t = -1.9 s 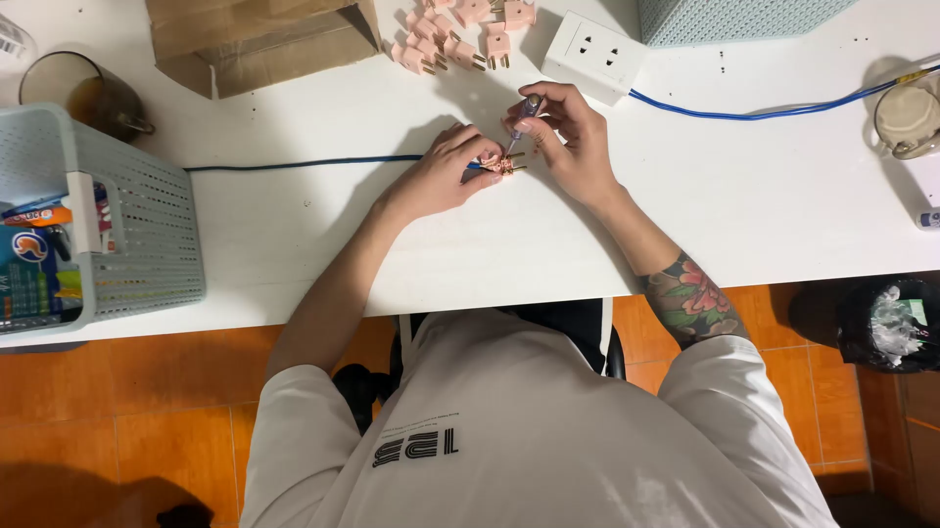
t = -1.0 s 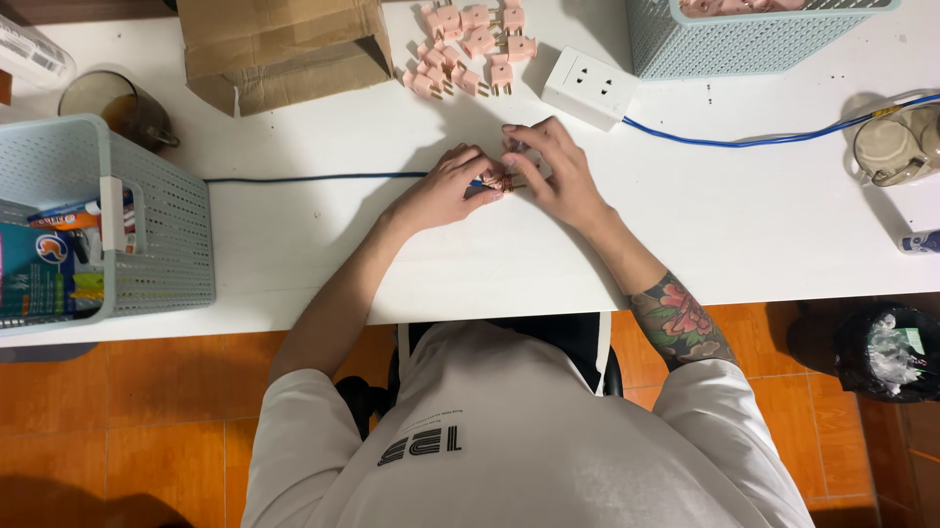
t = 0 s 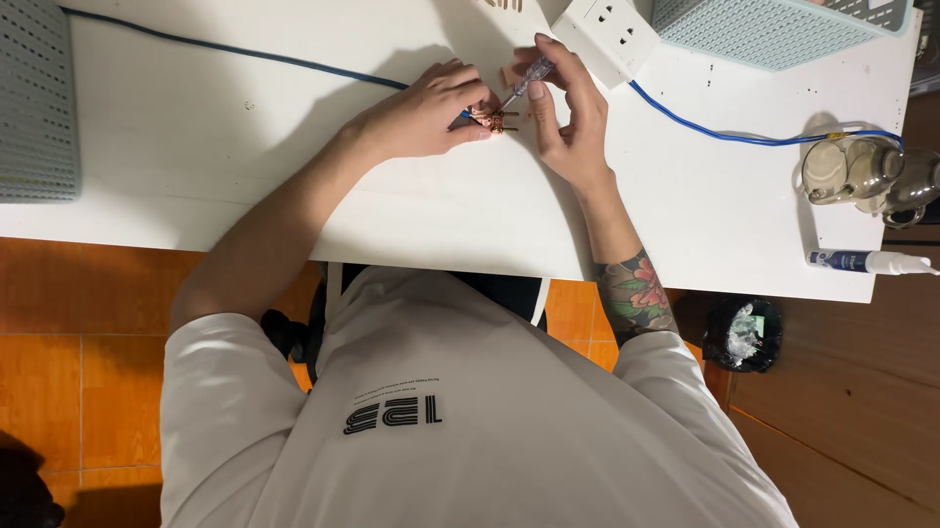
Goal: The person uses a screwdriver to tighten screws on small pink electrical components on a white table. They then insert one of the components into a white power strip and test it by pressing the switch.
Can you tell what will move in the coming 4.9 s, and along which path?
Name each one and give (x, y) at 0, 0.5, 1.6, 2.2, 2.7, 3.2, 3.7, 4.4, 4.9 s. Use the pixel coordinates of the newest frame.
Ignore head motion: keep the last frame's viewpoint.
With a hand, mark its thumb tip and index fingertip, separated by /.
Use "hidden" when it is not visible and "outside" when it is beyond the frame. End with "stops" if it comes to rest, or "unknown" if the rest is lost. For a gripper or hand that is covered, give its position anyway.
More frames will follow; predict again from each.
clear-handled screwdriver: (529, 79) (532, 87) (612, 66) (565, 106) (559, 106) (533, 119) (561, 90) (551, 84) (547, 92)
small pink cord clamp: hidden hidden (533, 117) (538, 108) (528, 105) (501, 116) hidden hidden hidden
left hand: (487, 133)/(483, 111) (488, 135)/(488, 114) (491, 145)/(500, 120) (491, 141)/(504, 103) (492, 144)/(508, 99) (486, 134)/(508, 96) (498, 134)/(505, 94) (502, 132)/(490, 120) (503, 133)/(487, 122)
right hand: (537, 84)/(539, 44) (524, 90)/(537, 56) (605, 63)/(606, 20) (534, 128)/(548, 104) (527, 126)/(536, 96) (503, 133)/(507, 107) (539, 100)/(535, 74) (548, 90)/(552, 54) (551, 95)/(546, 57)

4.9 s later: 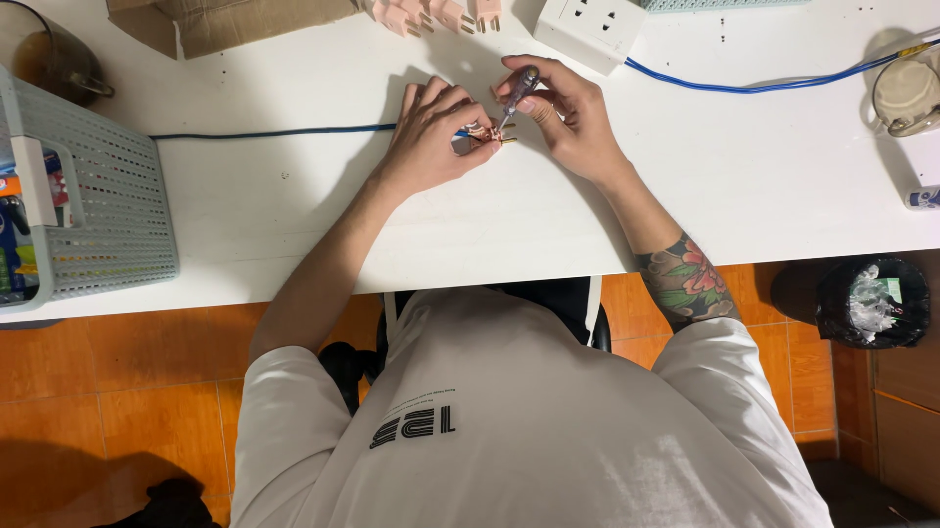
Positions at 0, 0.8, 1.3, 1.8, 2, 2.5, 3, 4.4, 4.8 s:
clear-handled screwdriver: (515, 97) (509, 102) (518, 111) (546, 93) (557, 97) (545, 122) (547, 118) (517, 110) (507, 115)
pink plug with blue cable: (489, 133) (489, 135) (488, 140) (491, 134) (490, 136) (489, 137) (490, 136) (433, 47) (437, 52)
pink plug cover: (507, 86) (507, 86) (507, 86) (507, 86) (509, 91) (494, 136) (491, 137) (433, 47) (436, 53)
left hand: (498, 142)/(480, 136) (495, 149)/(472, 136) (495, 153)/(479, 137) (483, 158)/(484, 119) (479, 163)/(479, 131) (478, 159)/(470, 131) (477, 153)/(469, 134) (424, 57)/(427, 21) (430, 63)/(433, 29)
right hand: (518, 98)/(508, 65) (502, 112)/(493, 83) (496, 122)/(493, 88) (537, 100)/(515, 50) (505, 102)/(511, 87) (492, 159)/(494, 123) (494, 156)/(497, 125) (477, 121)/(463, 109) (462, 129)/(458, 116)

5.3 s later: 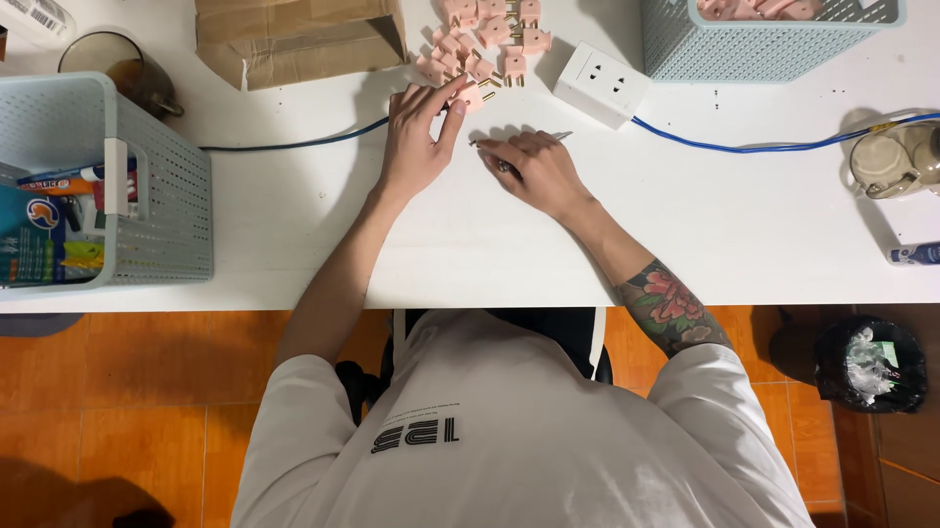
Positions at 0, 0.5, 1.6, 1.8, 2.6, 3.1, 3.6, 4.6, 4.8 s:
clear-handled screwdriver: (526, 154) (521, 149) (537, 139) (537, 141) (546, 125) (522, 148) (513, 143) (523, 133) (525, 135)
pink plug with blue cable: (470, 97) (476, 106) (499, 132) (500, 132) (477, 109) (456, 87) (470, 92) stops
pink plug cover: (470, 97) (476, 106) (499, 132) (500, 132) (477, 109) (456, 87) (470, 93) stops
left hand: (460, 104)/(467, 80) (473, 113)/(477, 88) (491, 142)/(505, 120) (491, 143)/(505, 118) (482, 127)/(476, 100) (451, 97)/(451, 79) (461, 99)/(460, 88) (462, 105)/(464, 100) (460, 102)/(464, 99)
right hand: (488, 158)/(480, 141) (485, 155)/(485, 152) (502, 139)/(512, 112) (502, 139)/(510, 115) (509, 136)/(529, 95) (488, 145)/(484, 135) (477, 150)/(477, 141) (487, 140)/(491, 133) (491, 138)/(493, 134)

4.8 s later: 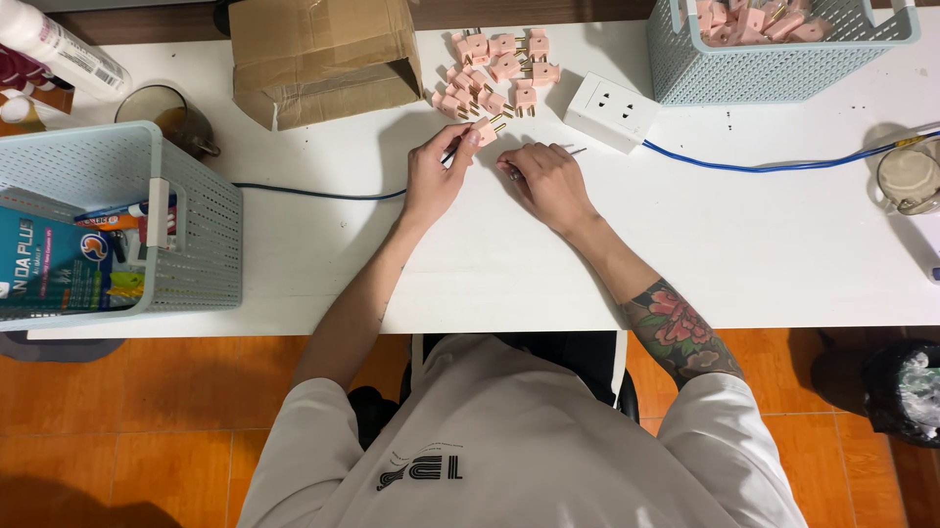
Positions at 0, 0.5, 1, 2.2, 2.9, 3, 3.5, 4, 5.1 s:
clear-handled screwdriver: (538, 163) (544, 170) (549, 167) (548, 167) (577, 141) (571, 136) (524, 148) (523, 152) (530, 147)
pink plug with blue cable: (483, 132) (500, 145) (502, 143) (503, 146) (489, 134) (479, 128) (467, 120) (475, 125) (485, 131)
pink plug cover: (483, 132) (500, 145) (502, 143) (503, 146) (489, 134) (479, 128) (467, 120) (475, 125) (485, 131)
left hand: (473, 135)/(477, 131) (500, 149)/(505, 152) (498, 151)/(502, 149) (495, 151)/(500, 151) (474, 136)/(480, 139) (466, 130)/(472, 135) (452, 122)/(458, 130) (459, 127)/(464, 133) (478, 143)/(474, 131)
right hand: (504, 167)/(507, 163) (503, 166)/(508, 163) (511, 160)/(514, 156) (515, 163)/(516, 156) (560, 141)/(557, 120) (562, 139)/(570, 122) (527, 155)/(530, 140) (521, 157)/(527, 149) (529, 152)/(530, 143)

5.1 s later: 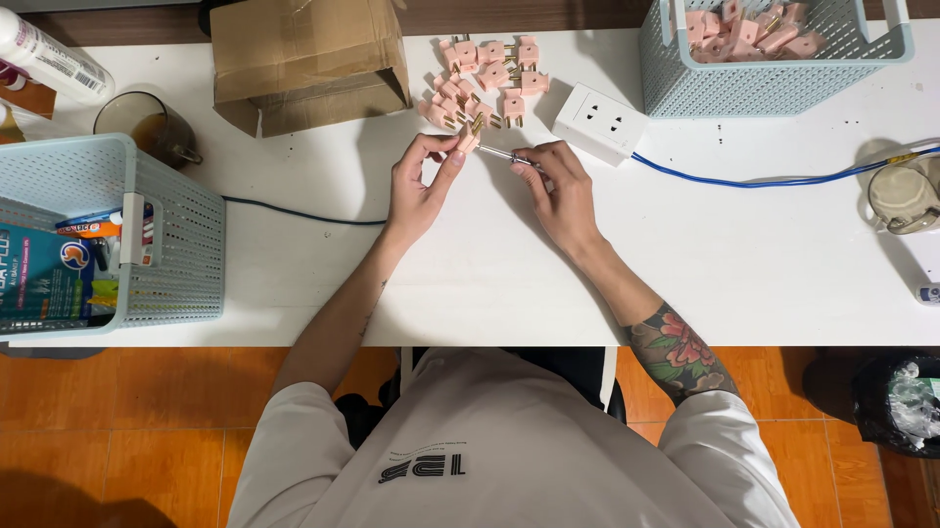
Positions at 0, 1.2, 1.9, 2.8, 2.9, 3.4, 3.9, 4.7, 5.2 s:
clear-handled screwdriver: (514, 158) (516, 171) (513, 165) (514, 170) (514, 171) (514, 170) (513, 172) (509, 175) (503, 177)
right hand: (514, 164)/(515, 155) (502, 181)/(514, 159) (509, 172)/(511, 164) (508, 173)/(507, 165) (503, 175)/(507, 166) (505, 175)/(504, 165) (503, 176)/(509, 169) (502, 176)/(500, 174) (497, 183)/(500, 180)

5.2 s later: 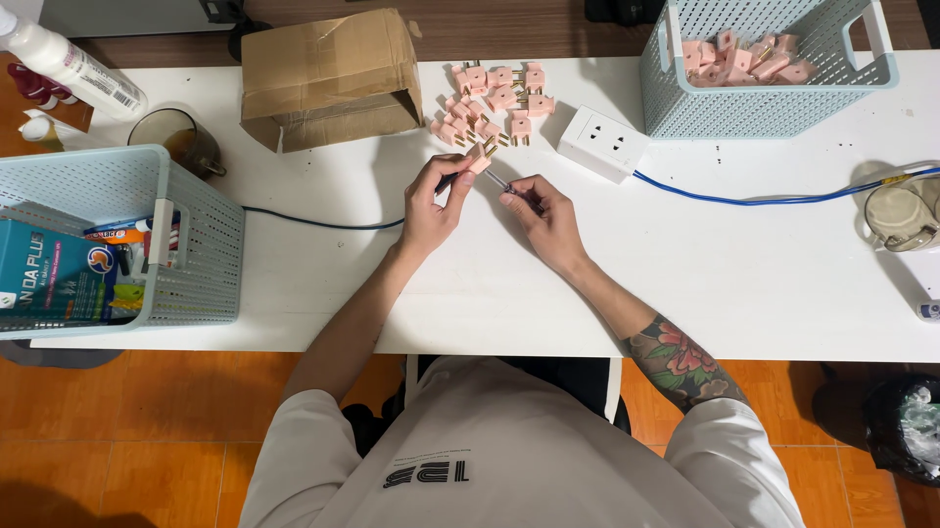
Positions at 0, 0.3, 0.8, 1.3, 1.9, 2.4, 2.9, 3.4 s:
pink plug with blue cable: (479, 161) (477, 161) (480, 162) (475, 161) (484, 168) (486, 165) (469, 177) (483, 201)
pink plug cover: (479, 161) (477, 161) (480, 162) (475, 161) (484, 168) (486, 165) (469, 177) (483, 201)
white power strip: (602, 144) (602, 144) (602, 144) (602, 144) (602, 144) (604, 141) (512, 215) (508, 213)
left hand: (467, 174)/(468, 163) (463, 173)/(466, 163) (465, 173)/(469, 162) (459, 169)/(464, 161) (474, 175)/(481, 166) (478, 173)/(487, 162) (454, 173)/(473, 175) (479, 188)/(486, 205)
right hand: (503, 197)/(506, 194) (505, 191)/(498, 194) (508, 191)/(499, 199) (502, 195)/(498, 207) (526, 186)/(525, 166) (586, 167)/(624, 118) (504, 246)/(511, 193) (497, 242)/(504, 189)

